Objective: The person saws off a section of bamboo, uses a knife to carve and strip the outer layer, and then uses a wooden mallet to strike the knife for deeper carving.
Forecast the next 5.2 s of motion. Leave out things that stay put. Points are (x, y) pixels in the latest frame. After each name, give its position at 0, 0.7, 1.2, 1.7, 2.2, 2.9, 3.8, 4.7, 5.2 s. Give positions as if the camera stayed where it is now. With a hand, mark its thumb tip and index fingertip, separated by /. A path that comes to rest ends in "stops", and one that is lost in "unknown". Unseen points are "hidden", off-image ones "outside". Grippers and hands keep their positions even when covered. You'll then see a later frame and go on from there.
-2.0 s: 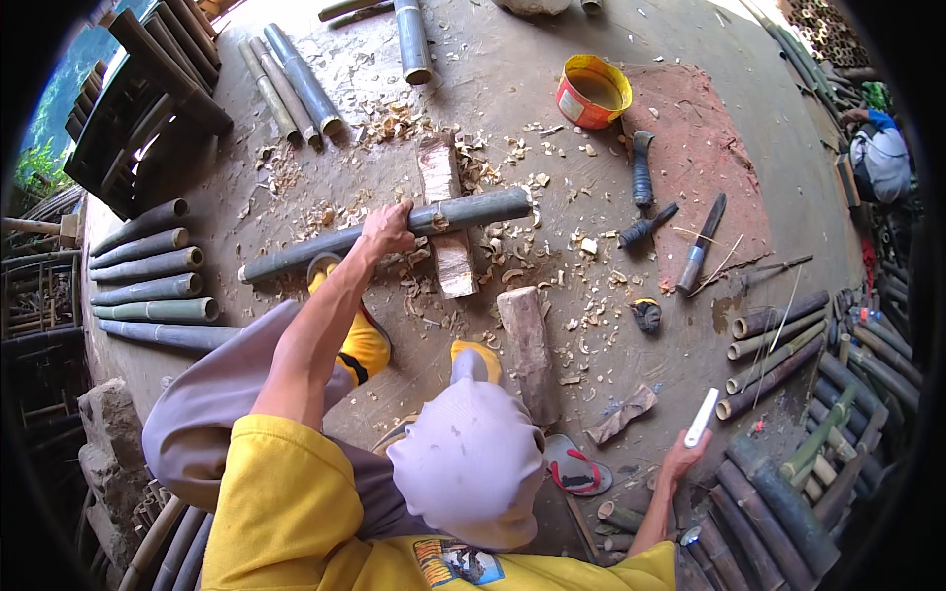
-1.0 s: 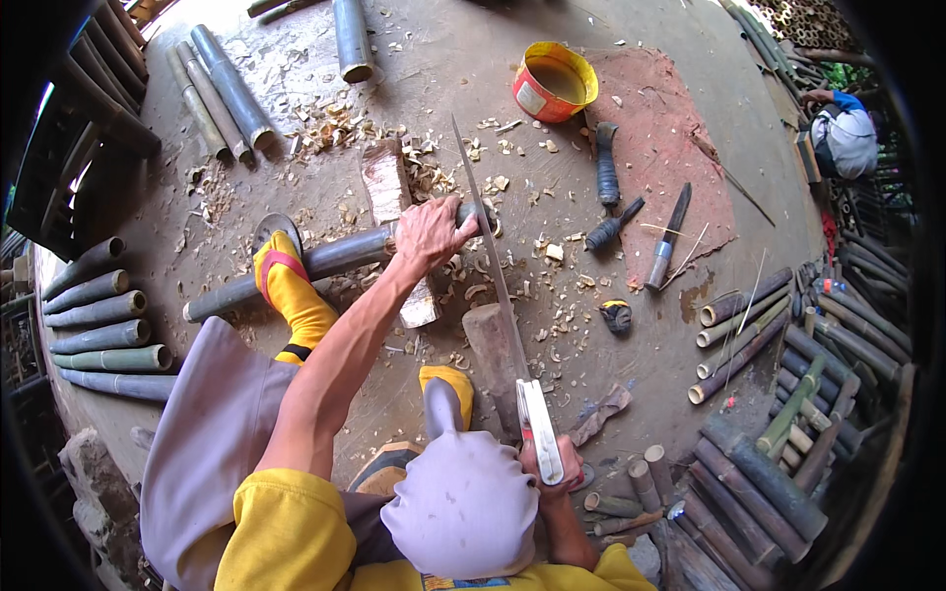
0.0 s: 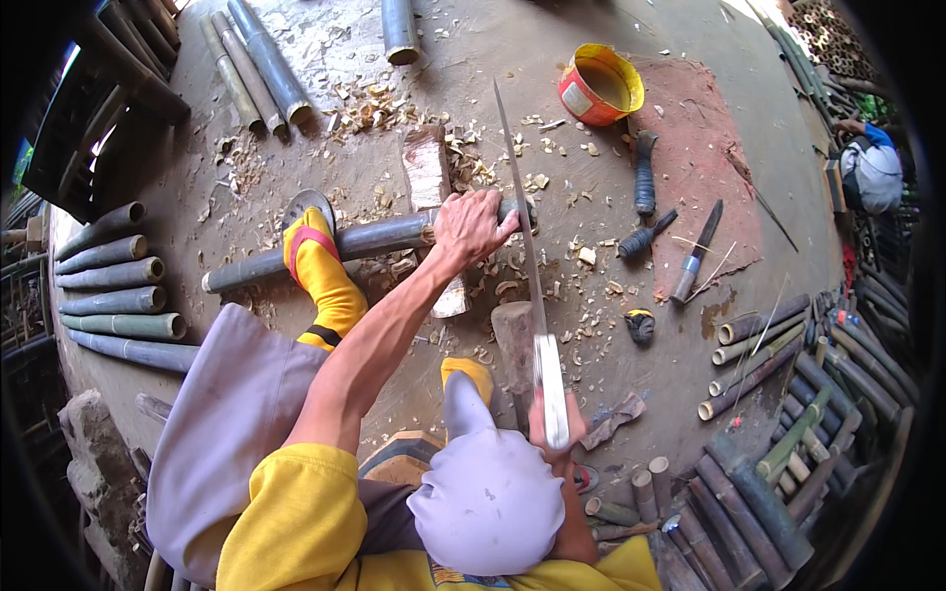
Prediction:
white-handled hand saw: (534, 281) (534, 324) (663, 298) (712, 367) (705, 356) stops
chisel-like knife with black wrapped handle: (646, 235) (646, 235) (646, 235) (646, 235) (646, 235) (579, 330) (511, 287) (514, 282) (495, 233)
wooden log mallet: (517, 359) (517, 359) (517, 359) (517, 359) (517, 359) (517, 359) (528, 368) (552, 364) (630, 284)
left hand: (513, 214)/(490, 206) (483, 229)/(483, 209) (491, 233)/(491, 196) (384, 247)/(385, 212) (384, 250)/(383, 221) (552, 330)/(575, 308) (516, 299)/(527, 271) (515, 297)/(522, 272) (513, 249)/(507, 222)
right hand: (537, 398)/(548, 409) (538, 442)/(545, 453) (638, 412)/(641, 423) (666, 422)/(677, 411) (635, 252)/(647, 242) (611, 325)/(591, 318) (503, 401)/(553, 357) (529, 403)/(581, 351) (588, 380)/(682, 282)

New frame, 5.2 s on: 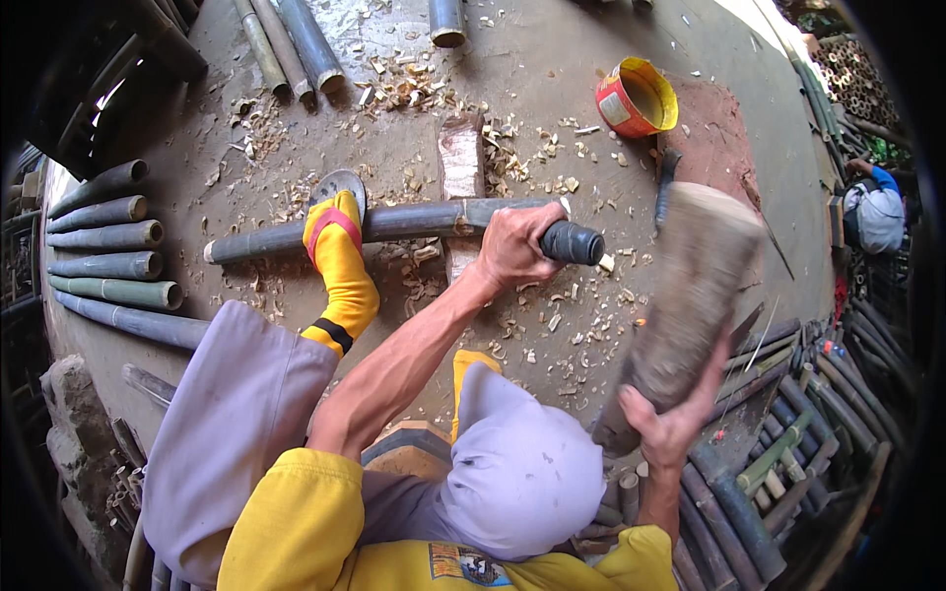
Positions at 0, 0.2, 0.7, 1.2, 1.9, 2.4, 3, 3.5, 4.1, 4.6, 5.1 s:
chisel-like knife with black wrapped handle: (535, 233) (543, 237) (550, 239) (538, 236) (522, 237) (436, 155) (475, 177) (535, 207) (542, 205) (543, 201) (504, 167)
wooden log mallet: (684, 310) (745, 423) (687, 390) (623, 304) (691, 345) (551, 375) (557, 373) (630, 253) (678, 250) (634, 278) (557, 317)
left hand: (559, 253)/(559, 228) (567, 253)/(565, 229) (574, 256)/(572, 233) (562, 253)/(561, 231) (550, 254)/(545, 230) (478, 150)/(446, 125) (513, 175)/(496, 155) (557, 212)/(546, 187) (562, 210)/(549, 185) (555, 209)/(547, 187) (529, 179)/(523, 160)
right hand: (633, 392)/(722, 314) (692, 410)/(739, 356) (603, 385)/(683, 340) (564, 364)/(650, 322) (630, 391)/(712, 363) (521, 412)/(575, 374) (533, 410)/(583, 373) (607, 313)/(685, 231) (650, 313)/(724, 256) (604, 321)/(672, 269) (598, 308)/(649, 270)

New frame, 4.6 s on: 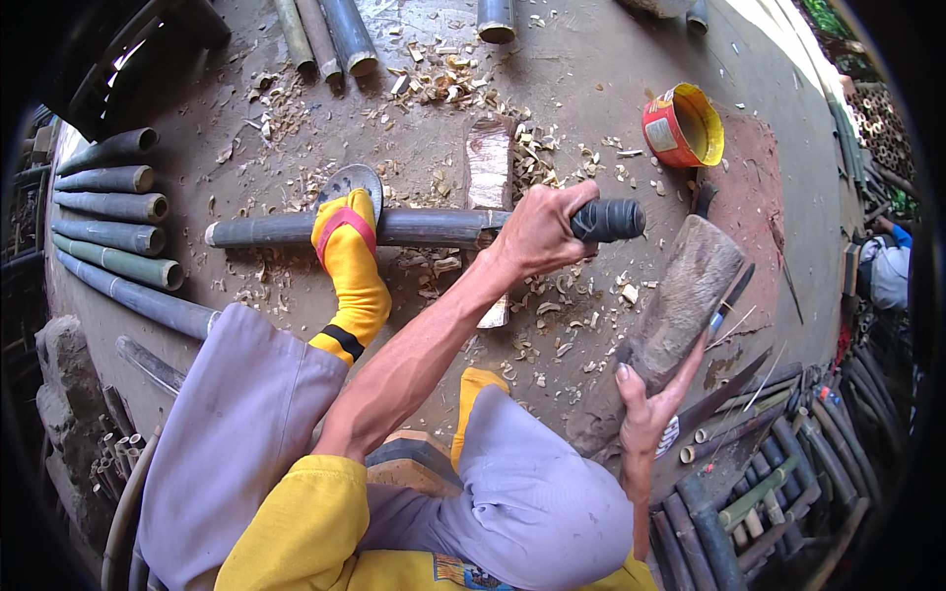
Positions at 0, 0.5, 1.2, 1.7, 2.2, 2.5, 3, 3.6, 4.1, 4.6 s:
dark bamboo pole: (399, 228) (399, 228) (399, 228) (399, 228) (402, 220) (402, 222) (400, 220) (401, 220) (436, 210) (431, 215)
chisel-like knife with black wrapped handle: (572, 223) (543, 186) (575, 200) (499, 130) (560, 354) (510, 337) (490, 307) (465, 271) (507, 256) (481, 289)
wooden log mallet: (662, 328) (571, 347) stops
left hand: (588, 240)/(583, 214) (565, 205)/(561, 183) (597, 228)/(591, 208) (529, 127)/(520, 118) (570, 255)/(586, 229) (566, 239)/(572, 230) (578, 247)/(574, 244) (589, 247)/(588, 245) (580, 238)/(579, 220) (566, 242)/(563, 241)
right hand: (625, 367)/(698, 318) (616, 344)/(673, 313) (833, 291)/(855, 250) (743, 192)/(761, 157) (552, 395)/(570, 365) (497, 369)/(521, 350) (473, 347)/(498, 331) (457, 318)/(483, 293) (477, 317)/(498, 293) (456, 326)/(463, 311)

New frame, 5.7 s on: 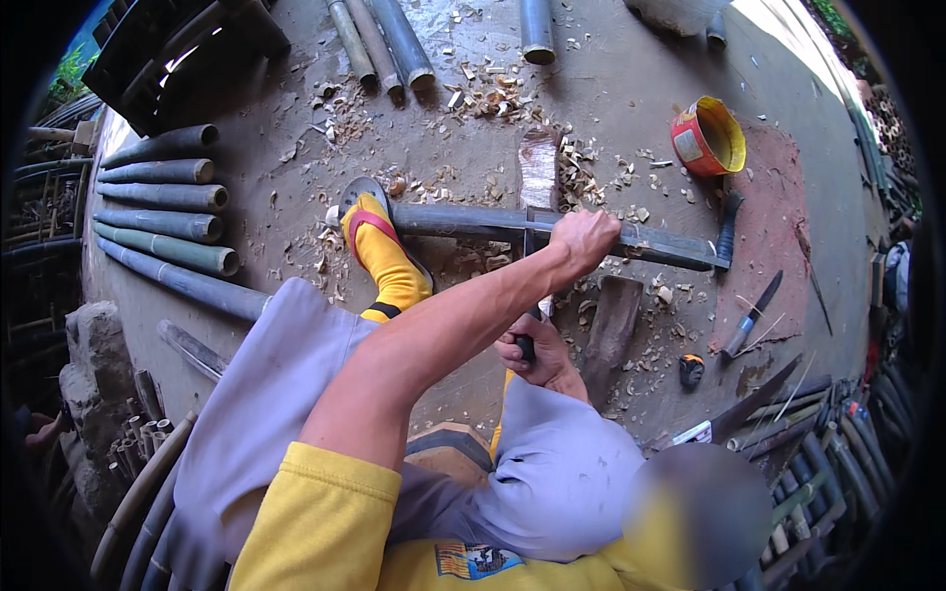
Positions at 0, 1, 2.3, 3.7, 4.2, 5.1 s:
dark bamboo pole: (532, 229) (519, 232) (531, 221) (446, 205) (454, 216) (453, 222)
white-handled hand saw: (736, 415) (736, 415) (736, 415) (735, 425) (735, 425) (772, 415)
chisel-like knife with black wrapped handle: (528, 295) (476, 288) (451, 275) (715, 324) stops
left hand: (599, 239)/(596, 234) (548, 233)/(546, 224) (542, 236)/(540, 219) (357, 165)/(360, 173) (371, 216)/(365, 214) (486, 229)/(495, 197)
right hand: (510, 325)/(508, 318) (462, 321)/(470, 310) (461, 326)/(476, 308) (654, 456)/(669, 452) (655, 456)/(679, 447) (702, 491)/(707, 488)

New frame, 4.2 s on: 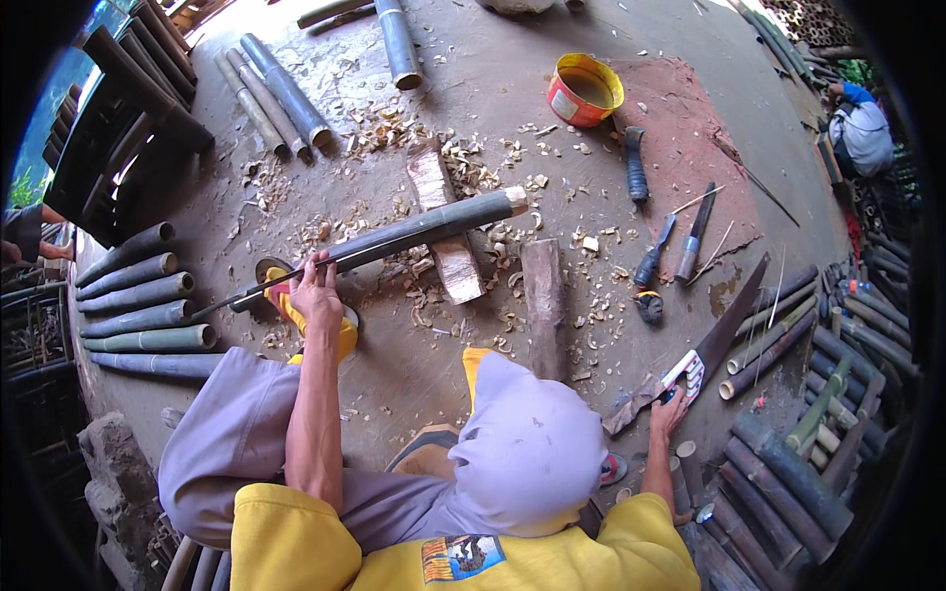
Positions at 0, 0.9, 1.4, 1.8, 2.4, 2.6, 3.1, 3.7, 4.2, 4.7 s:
white-handled hand saw: (718, 340) (727, 301) (531, 242) (529, 264) (511, 205) (528, 281) (525, 250) (501, 215) (516, 197) (719, 345)
left hand: (308, 262)/(303, 261) (401, 241)/(401, 213) (494, 205)/(477, 206) (495, 206)/(477, 208) (496, 207)/(481, 208) (494, 207)/(481, 208) (494, 209)/(481, 205) (485, 207)/(475, 204) (487, 209)/(484, 202) (396, 232)/(400, 198)
right hand: (658, 404)/(678, 387) (694, 409)/(699, 404) (539, 365)/(557, 332) (545, 400)/(563, 368) (528, 333)/(539, 295) (552, 413)/(561, 381) (532, 369)/(545, 334) (526, 339)/(536, 306) (548, 350)/(554, 329) (679, 432)/(693, 424)

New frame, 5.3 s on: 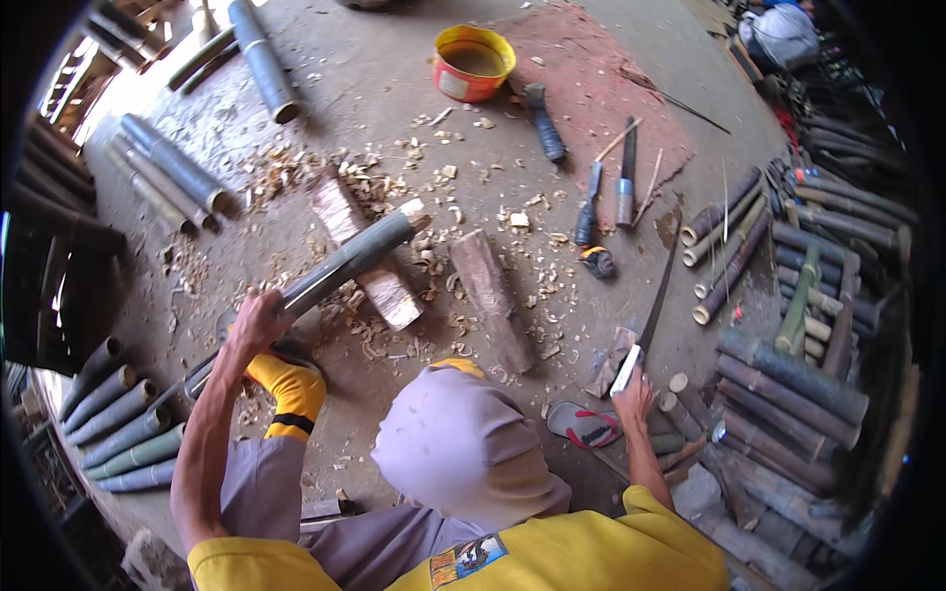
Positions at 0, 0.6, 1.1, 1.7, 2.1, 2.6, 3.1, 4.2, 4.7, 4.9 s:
chisel-like knife with black wrapped handle: (588, 207) (598, 208) (354, 316) (377, 297) (392, 289) (485, 277) (605, 200) (580, 199) stops
thin bamboo strip: hidden (261, 309) (259, 310) (275, 302) (273, 299) (271, 277) (235, 325) (123, 431) (179, 283) (256, 289)
left hand: (288, 315)/(280, 311) (284, 306)/(280, 301) (281, 301)/(278, 298) (290, 300)/(276, 304) (284, 303)/(270, 307) (224, 313)/(214, 316) (218, 363)/(210, 374) (129, 433)/(148, 438) (166, 317)/(154, 322) (313, 316)/(306, 301)
right hand: (624, 388)/(637, 362) (592, 211)/(601, 207) (382, 345)/(383, 321) (384, 329)/(388, 321) (390, 315)/(394, 312) (483, 311)/(500, 292) (587, 207)/(603, 208) (155, 233)/(153, 188) (343, 260)/(299, 206) (483, 331)/(475, 298)

